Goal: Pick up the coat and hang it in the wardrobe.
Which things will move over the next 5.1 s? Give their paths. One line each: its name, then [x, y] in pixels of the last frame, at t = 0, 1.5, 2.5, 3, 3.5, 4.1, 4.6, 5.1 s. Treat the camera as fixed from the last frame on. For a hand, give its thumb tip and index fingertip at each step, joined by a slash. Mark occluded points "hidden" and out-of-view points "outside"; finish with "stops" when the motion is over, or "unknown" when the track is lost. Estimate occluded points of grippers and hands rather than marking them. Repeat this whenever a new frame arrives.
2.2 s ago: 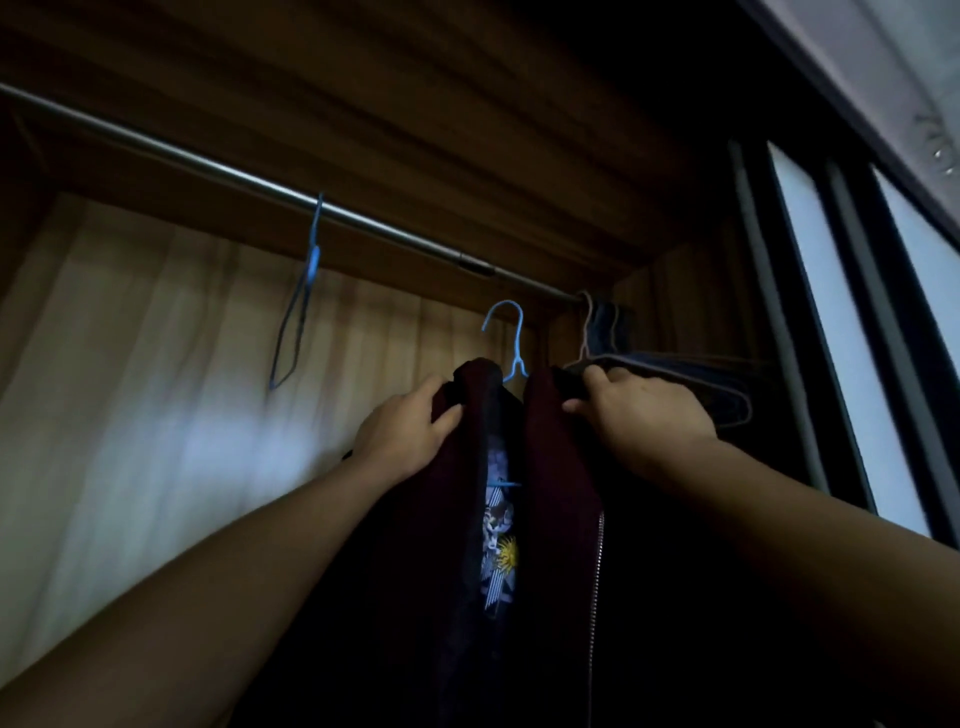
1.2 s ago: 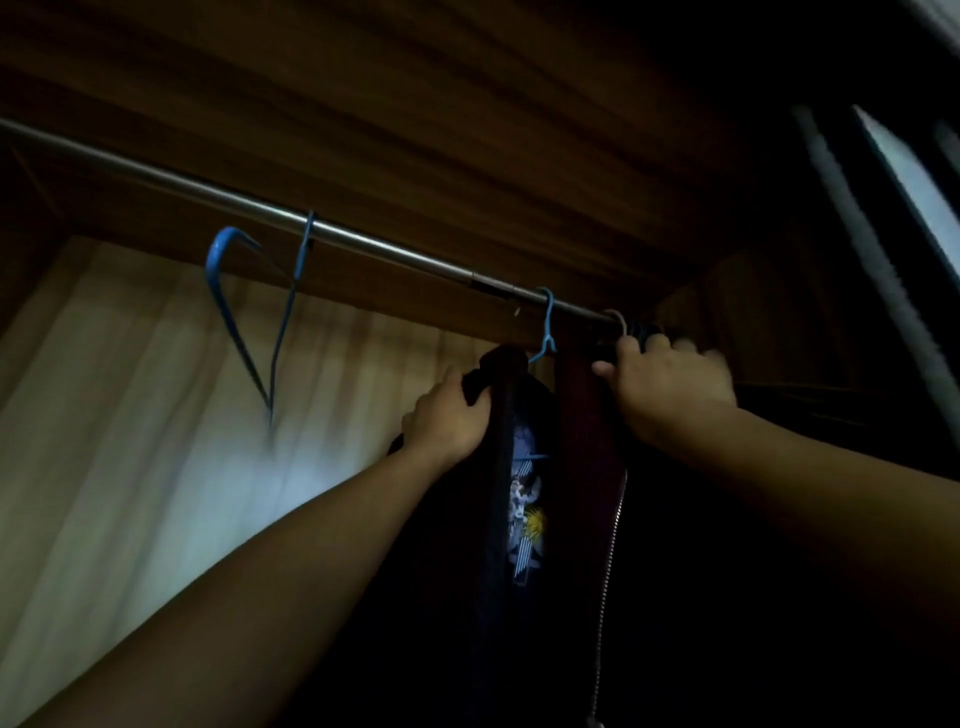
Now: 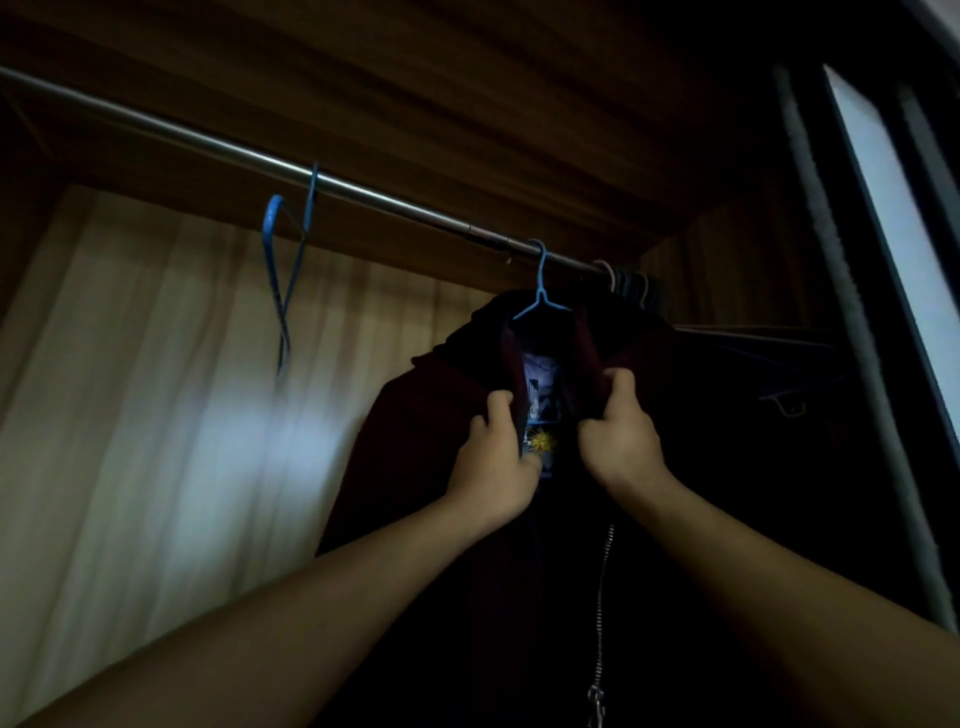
maroon zippered coat: [547, 555] [562, 545] [574, 587] [571, 613] [560, 650] outside outside hidden
left hand: [529, 449]/[511, 394] [524, 452]/[509, 388] [552, 693]/[563, 658] outside outside unknown
right hand: [590, 424]/[595, 380] [573, 413]/[601, 352] [561, 682]/[550, 625] outside outside unknown

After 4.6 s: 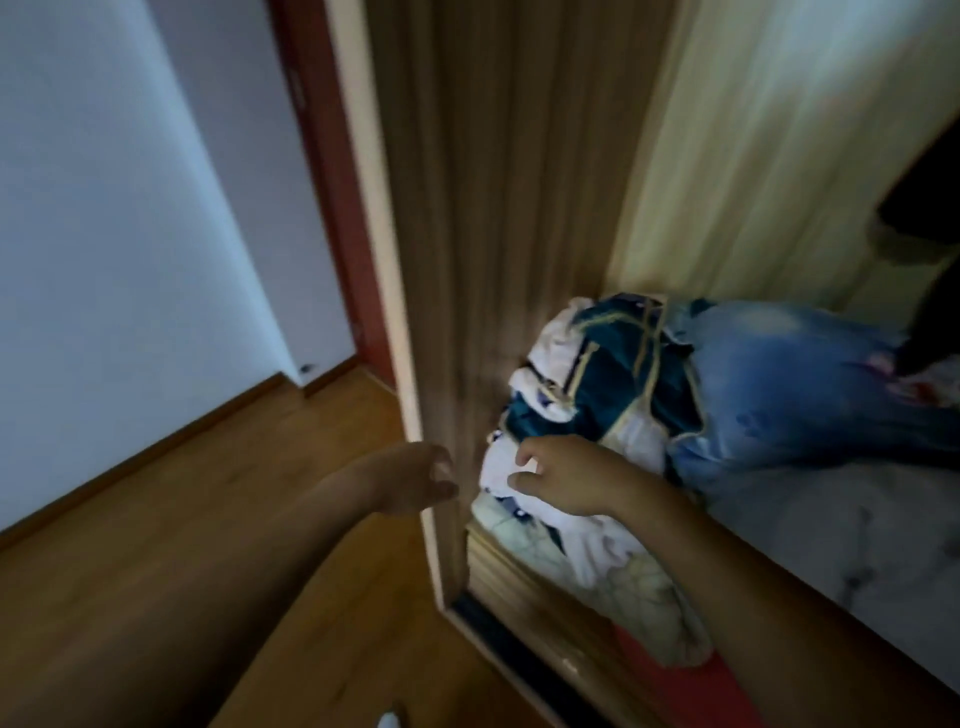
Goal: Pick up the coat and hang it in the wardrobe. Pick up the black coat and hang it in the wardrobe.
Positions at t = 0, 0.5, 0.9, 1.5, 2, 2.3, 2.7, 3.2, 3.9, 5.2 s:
left hand: [459, 485]/[452, 468] [52, 557]/[57, 542] outside outside outside outside outside unknown
right hand: [507, 475]/[522, 468] [114, 516]/[142, 504] outside outside outside outside outside unknown

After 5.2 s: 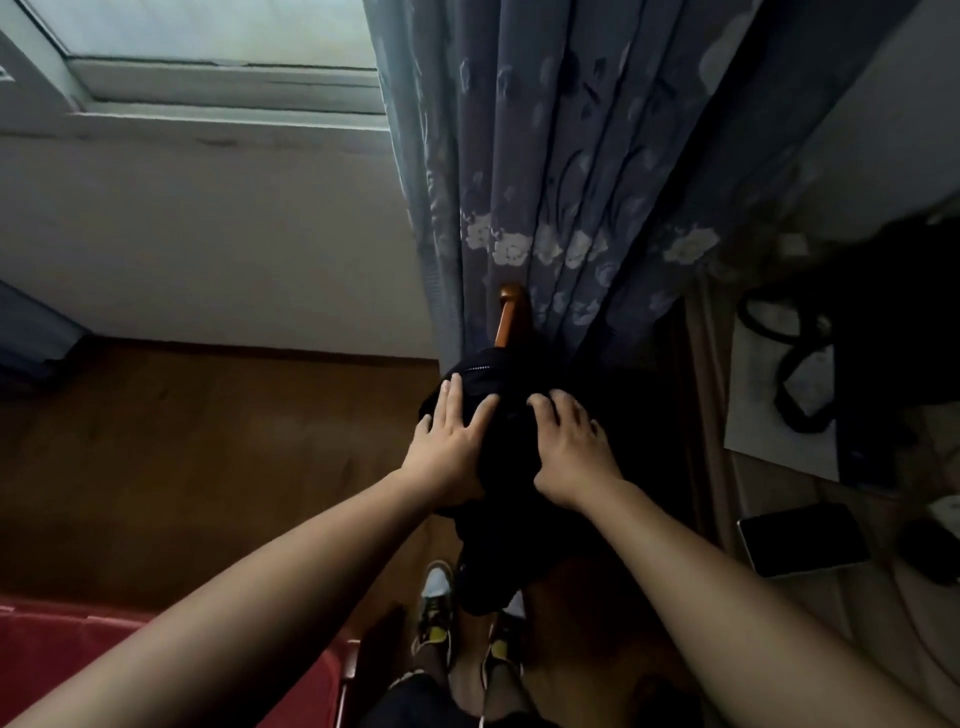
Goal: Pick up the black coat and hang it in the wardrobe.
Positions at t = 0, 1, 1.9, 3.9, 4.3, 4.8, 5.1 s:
black coat: [507, 465] [495, 479] [132, 608] hidden hidden hidden hidden
left hand: [488, 484]/[491, 391] [433, 437]/[442, 420] outside unknown
right hand: [541, 471]/[533, 398] [515, 410]/[496, 390] outside unknown

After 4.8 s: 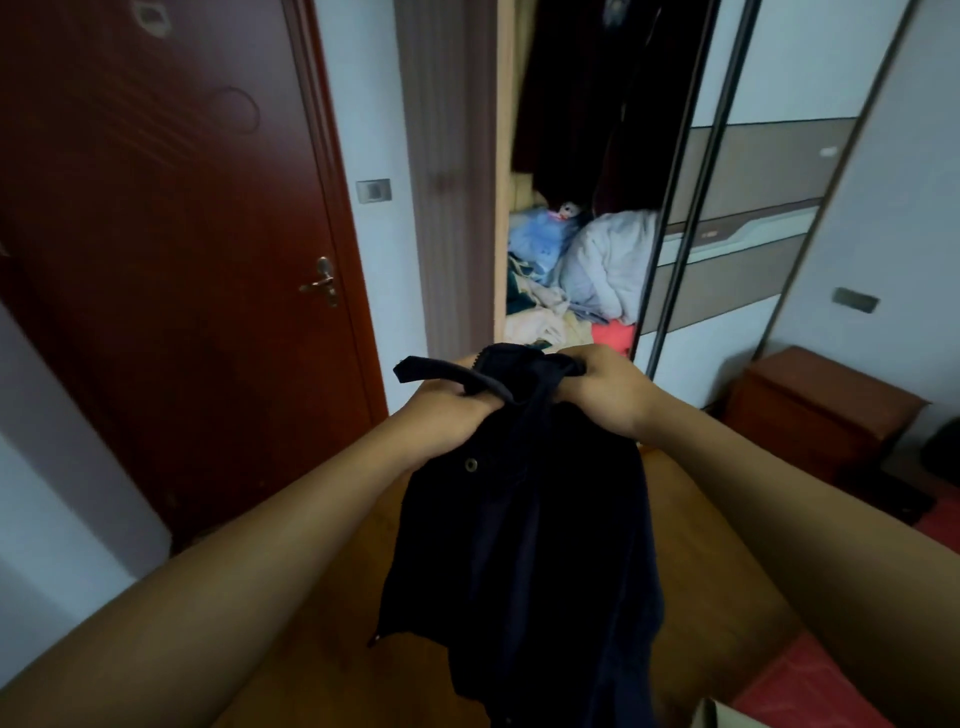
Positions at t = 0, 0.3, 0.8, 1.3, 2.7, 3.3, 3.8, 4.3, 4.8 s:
black coat: [525, 548] [546, 420] [584, 335] [600, 284] [612, 218] [622, 185] [628, 170] [638, 155] [618, 174]
left hand: [505, 388]/[508, 397] [537, 319]/[539, 327] [562, 285]/[569, 286] [570, 274]/[577, 259] [573, 189]/[568, 182] [547, 158]/[549, 156] [555, 132]/[564, 131] [600, 131]/[600, 128] [578, 139]/[581, 144]
right hand: [550, 389]/[558, 395] [569, 332]/[576, 332] [596, 290]/[603, 296] [617, 230]/[625, 231] [598, 234]/[590, 231] [604, 164]/[601, 163] [603, 131]/[602, 135] [592, 115]/[597, 109] [599, 113]/[596, 132]

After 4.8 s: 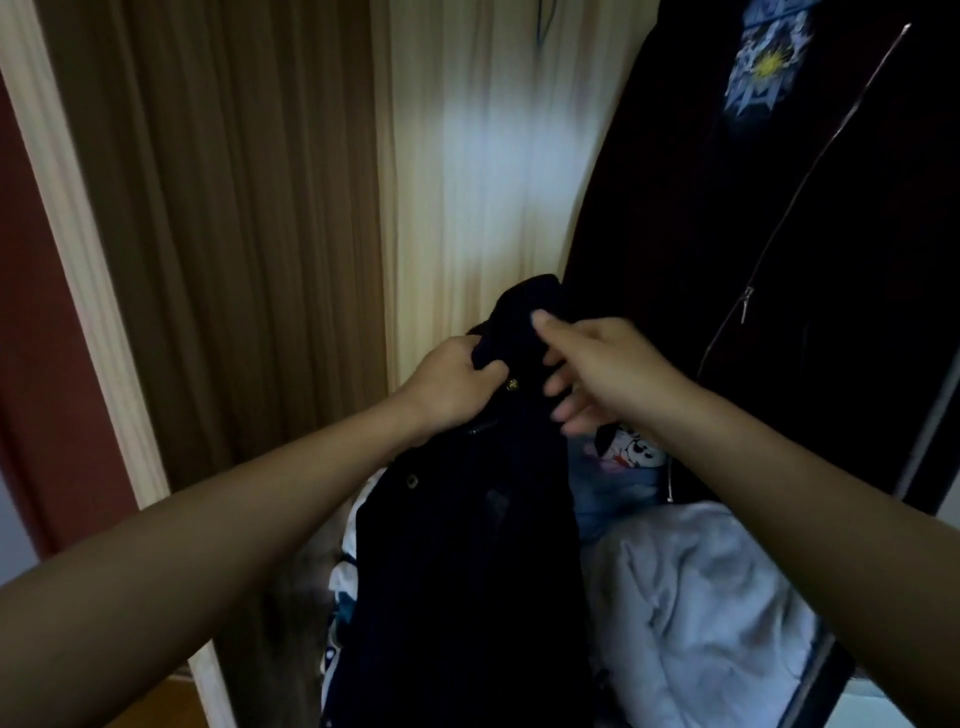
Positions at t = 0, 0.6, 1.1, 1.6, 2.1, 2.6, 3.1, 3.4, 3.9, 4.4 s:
black coat: [480, 540] [520, 498] [574, 499] [569, 475] [535, 436] [502, 313] [507, 438] [504, 491] [495, 437] hidden
left hand: [502, 363]/[503, 377] [467, 380]/[445, 355] [417, 314]/[448, 286] [418, 291]/[457, 255] [359, 257]/[408, 220] [371, 162]/[390, 139] [388, 341]/[411, 338] [386, 420]/[406, 428] [421, 281]/[446, 279] [476, 39]/outside
right hand: [539, 313]/[549, 355] [621, 301]/[620, 292] [685, 336]/[597, 309] [696, 314]/[665, 276] [651, 296]/[639, 246] [624, 158]/[619, 148] [588, 341]/[575, 327] [574, 432]/[560, 431] [550, 270]/[553, 264] outside

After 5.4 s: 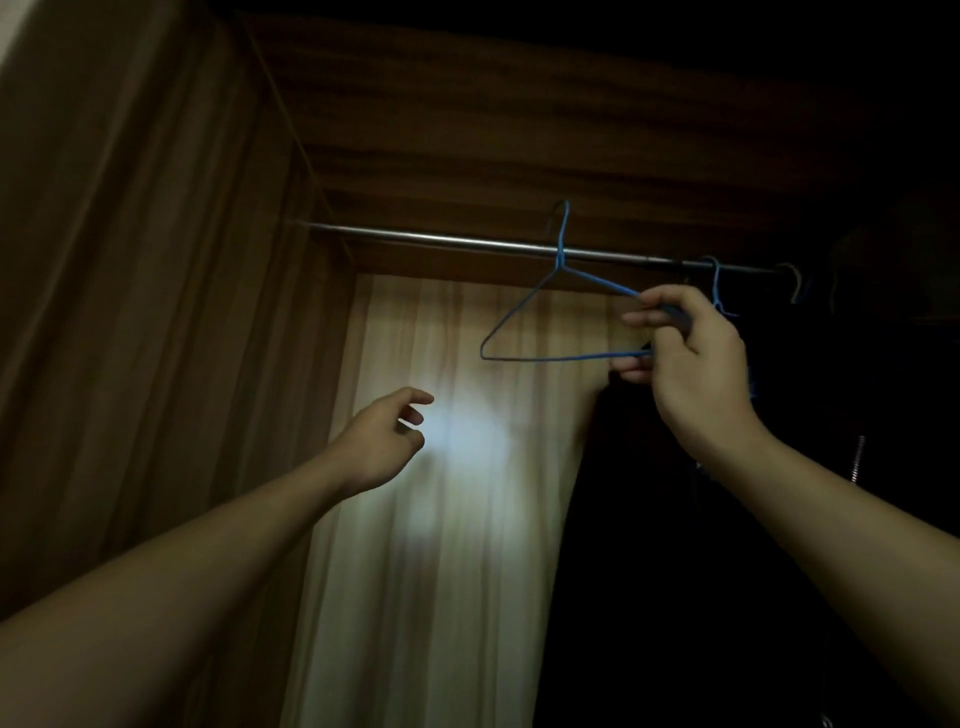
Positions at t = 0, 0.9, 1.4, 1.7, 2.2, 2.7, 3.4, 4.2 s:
black coat: hidden outside outside outside outside outside outside [685, 525]
blue wire hanger: [570, 318] outside outside outside outside outside [562, 630] [663, 340]
left hand: [414, 429]/[432, 396] outside outside outside outside outside [519, 654]/[505, 620] [630, 370]/[615, 356]
right hand: [669, 336]/[639, 301] outside outside outside outside outside [570, 627]/[608, 650] [689, 331]/[715, 332]

